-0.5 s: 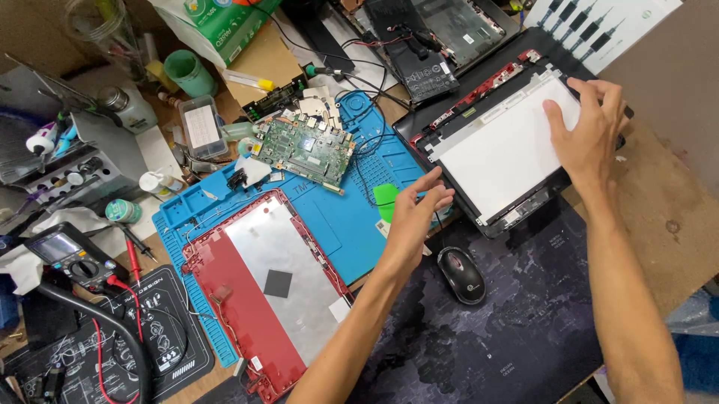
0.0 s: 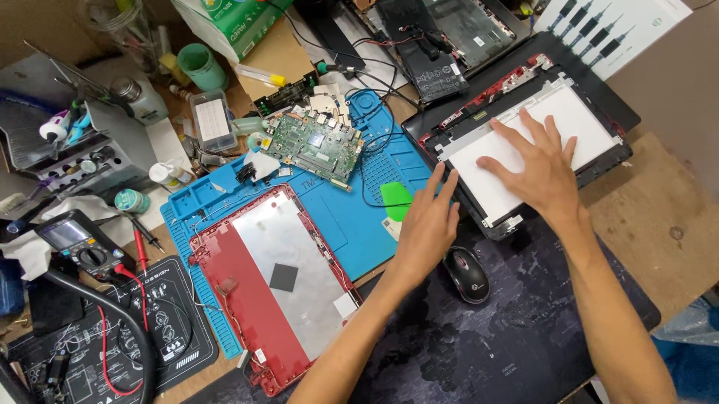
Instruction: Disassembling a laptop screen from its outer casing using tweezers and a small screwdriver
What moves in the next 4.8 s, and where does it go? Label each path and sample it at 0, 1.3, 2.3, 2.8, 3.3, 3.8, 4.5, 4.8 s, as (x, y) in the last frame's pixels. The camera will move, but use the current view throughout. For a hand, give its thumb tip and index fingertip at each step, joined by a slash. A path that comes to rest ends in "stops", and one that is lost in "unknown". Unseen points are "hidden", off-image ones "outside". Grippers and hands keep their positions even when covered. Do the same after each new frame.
red laptop lid casing with silver foil lining: (276, 285) (276, 285) (276, 285) (276, 285) (284, 289) (279, 301) (228, 278) (201, 256)
left hand: (454, 205)/(455, 171) (260, 233)/(281, 197) (186, 270)/(179, 248) (193, 269)/(188, 248) (253, 227)/(239, 206) (237, 223)/(228, 226) (102, 284)/(119, 286) (86, 316)/(87, 316)
right hand: (476, 158)/(492, 122) (310, 234)/(300, 217) (292, 231)/(282, 222) (288, 234)/(282, 228) (288, 236)/(282, 228) (284, 240)/(275, 232) (363, 222)/(313, 233) (310, 273)/(302, 240)

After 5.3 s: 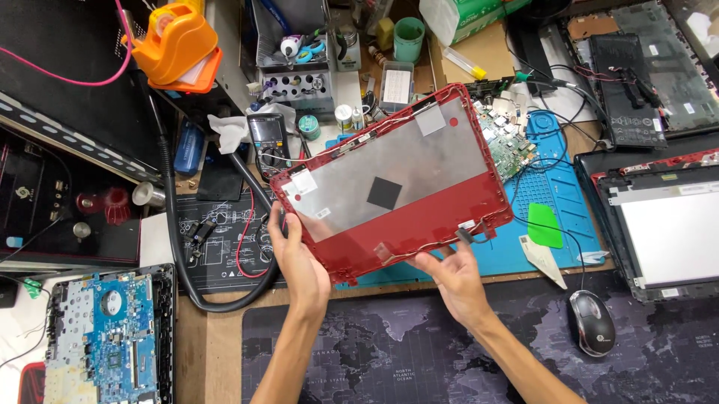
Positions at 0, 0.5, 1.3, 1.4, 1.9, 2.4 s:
red laptop lid casing with silver foil lining: (392, 189) (422, 183) (457, 155) (460, 148) (407, 191) (405, 204)
left hand: (289, 214)/(273, 201) (283, 216)/(258, 209) (326, 231)/(336, 247) (326, 241)/(339, 261) (360, 245)/(376, 239) (325, 256)/(322, 288)
right hand: (419, 257)/(436, 217) (468, 224)/(476, 194) (503, 201)/(506, 177) (503, 197)/(509, 173) (456, 213)/(453, 189) (458, 210)/(457, 192)

